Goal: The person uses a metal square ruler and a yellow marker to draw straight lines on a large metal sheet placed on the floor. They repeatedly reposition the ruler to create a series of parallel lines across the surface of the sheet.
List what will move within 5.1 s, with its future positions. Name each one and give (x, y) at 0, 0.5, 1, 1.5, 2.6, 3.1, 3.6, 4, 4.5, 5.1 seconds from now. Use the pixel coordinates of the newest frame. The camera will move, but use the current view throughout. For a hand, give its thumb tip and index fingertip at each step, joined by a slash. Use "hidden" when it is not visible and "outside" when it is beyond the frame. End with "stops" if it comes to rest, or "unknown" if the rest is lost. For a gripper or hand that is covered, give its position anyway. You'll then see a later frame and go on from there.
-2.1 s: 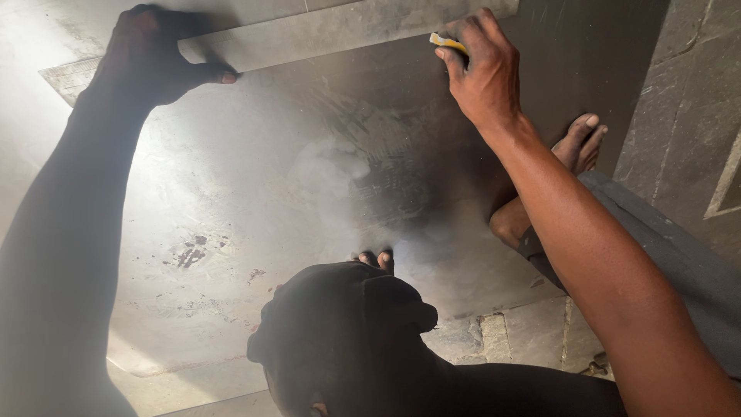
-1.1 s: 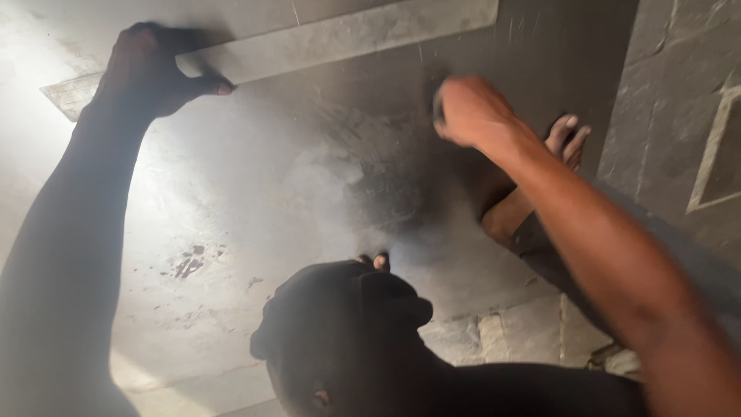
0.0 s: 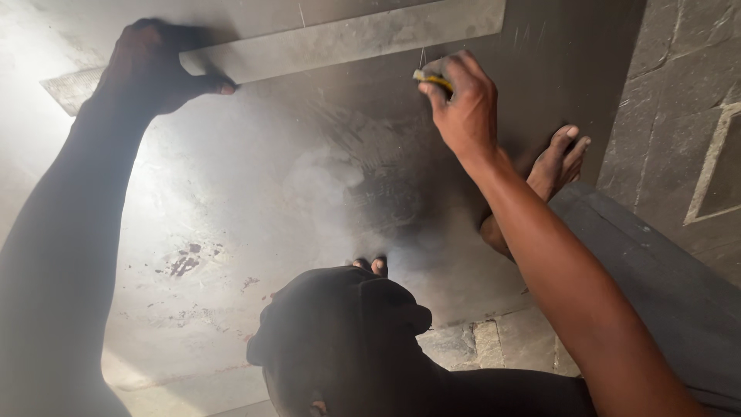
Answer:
small yellow marker: (433, 79) (419, 59) (416, 59) (413, 58) (407, 65) (399, 59) (400, 55) (405, 63) (397, 59) (415, 103)
left hand: (228, 90)/(213, 35) (228, 93)/(205, 43) (229, 91)/(217, 37) (227, 91)/(214, 38) (225, 92)/(210, 43) (225, 89)/(211, 37) (225, 88)/(210, 38) (224, 89)/(212, 38) (225, 92)/(208, 45) (220, 95)/(201, 45)
right hand: (421, 91)/(427, 81) (410, 64)/(417, 55) (411, 118)/(421, 102) (410, 63)/(418, 58) (398, 72)/(405, 59) (398, 66)/(403, 56) (403, 60)/(414, 58) (395, 78)/(402, 69) (397, 64)/(401, 57) (406, 109)/(410, 97)

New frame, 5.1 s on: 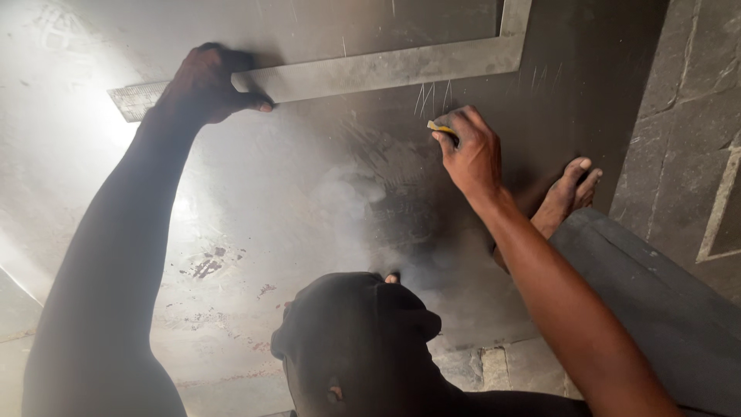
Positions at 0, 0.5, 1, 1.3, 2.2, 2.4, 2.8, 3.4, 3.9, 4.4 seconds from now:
small yellow marker: (442, 129) (426, 96) (525, 78) (446, 97) (433, 94) (431, 93) (426, 92) (419, 97) (413, 100) (401, 91)
right hand: (433, 133)/(438, 122) (416, 101)/(423, 88) (502, 71)/(516, 64) (437, 98)/(444, 88) (418, 125)/(425, 119) (419, 146)/(428, 136) (415, 96)/(420, 87) (419, 157)/(423, 145) (406, 106)/(413, 94) (404, 95)/(410, 93)

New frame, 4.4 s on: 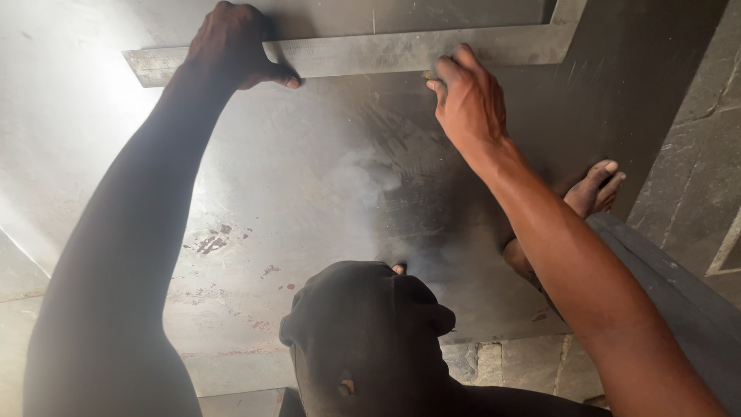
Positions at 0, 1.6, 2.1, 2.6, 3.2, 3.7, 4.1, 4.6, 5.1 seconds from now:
metal L-shaped square ruler: (388, 52) (403, 67) (394, 38) (243, 76) (256, 57) (259, 59) (257, 61) (257, 60) (251, 61)
small yellow marker: (432, 76) hidden hidden hidden hidden hidden hidden (332, 100) (325, 91)
left hand: (294, 89)/(270, 52) (287, 79)/(260, 65) (287, 68)/(252, 37) (147, 107)/(102, 58) (146, 82)/(136, 52) (143, 88)/(143, 53) (146, 90)/(142, 50) (146, 87)/(134, 45) (148, 86)/(138, 50)
right hand: (434, 81)/(442, 80) outside outside (503, 82)/(533, 83) (373, 118)/(389, 115) (379, 115)/(392, 113) (369, 126)/(374, 106) (325, 107)/(326, 94) (318, 95)/(320, 83)

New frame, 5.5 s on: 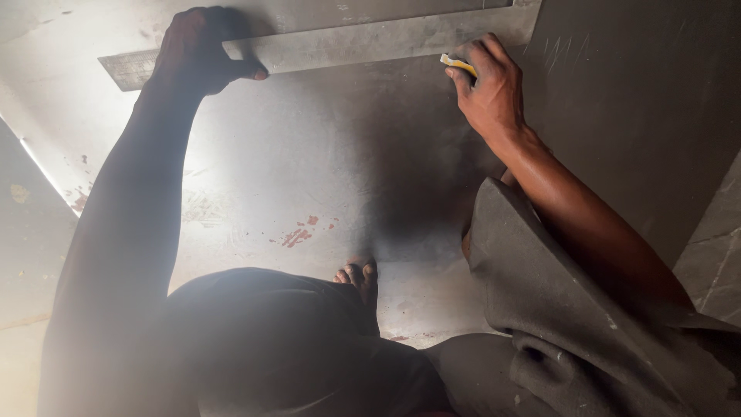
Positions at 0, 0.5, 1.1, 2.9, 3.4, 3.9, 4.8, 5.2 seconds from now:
small yellow marker: (459, 64) (472, 63) hidden hidden hidden hidden (475, 68) (459, 64)
left hand: (260, 77)/(253, 44) (262, 76)/(254, 41) (264, 75)/(247, 29) unknown
right hand: (449, 69)/(456, 57) (462, 69)/(470, 57) (455, 127)/(465, 109) unknown

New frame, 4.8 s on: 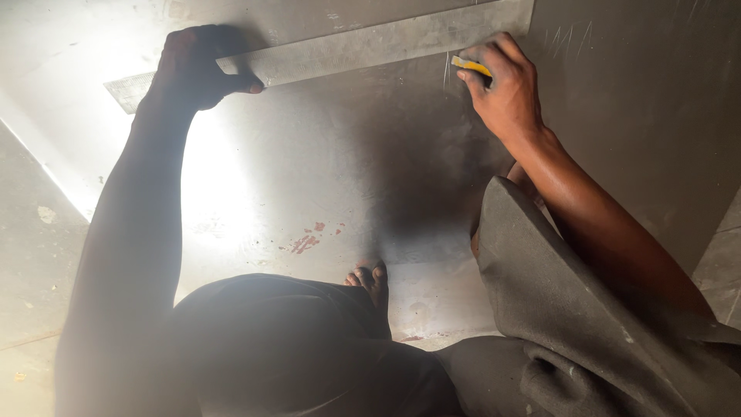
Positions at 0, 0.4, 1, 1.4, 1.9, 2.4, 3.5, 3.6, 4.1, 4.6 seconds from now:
small yellow marker: (471, 66) (455, 62) (455, 61) (456, 60) (459, 65) (463, 70) (439, 69) (437, 69) (429, 67) (420, 65)
right hand: (460, 72)/(466, 57) (443, 71)/(453, 56) (465, 170)/(470, 148) (447, 67)/(457, 54) (441, 161)/(443, 150) (453, 77)/(458, 65) (428, 130)/(432, 115) (424, 85)/(432, 71) (429, 100)/(433, 97) (413, 72)/(419, 57)

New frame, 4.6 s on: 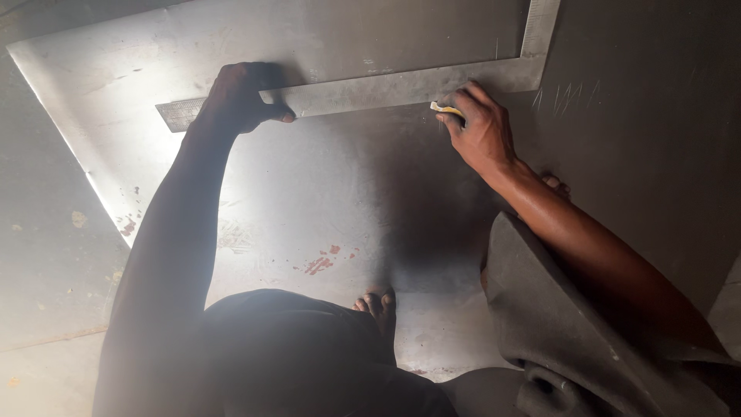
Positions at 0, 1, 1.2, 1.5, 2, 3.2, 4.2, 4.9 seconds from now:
metal L-shaped square ruler: (390, 89) (385, 93) (389, 92) (388, 91) (386, 90) (392, 91) (385, 89) (357, 96)
small yellow marker: (447, 110) (446, 114) (440, 111) (437, 112) (432, 112) hidden hidden hidden
left hand: (292, 119)/(286, 93) (290, 121)/(290, 94) (289, 120)/(284, 85) (288, 120)/(281, 85) (288, 120)/(282, 84) (290, 118)/(283, 81) (292, 115)/(286, 77) (254, 127)/(255, 83)
right hand: (440, 116)/(447, 103) (438, 119)/(445, 107) (442, 113)/(452, 108) (437, 182)/(440, 171) (425, 117)/(433, 107) (419, 195)/(419, 184) (728, 84)/outside (542, 141)/(550, 100)

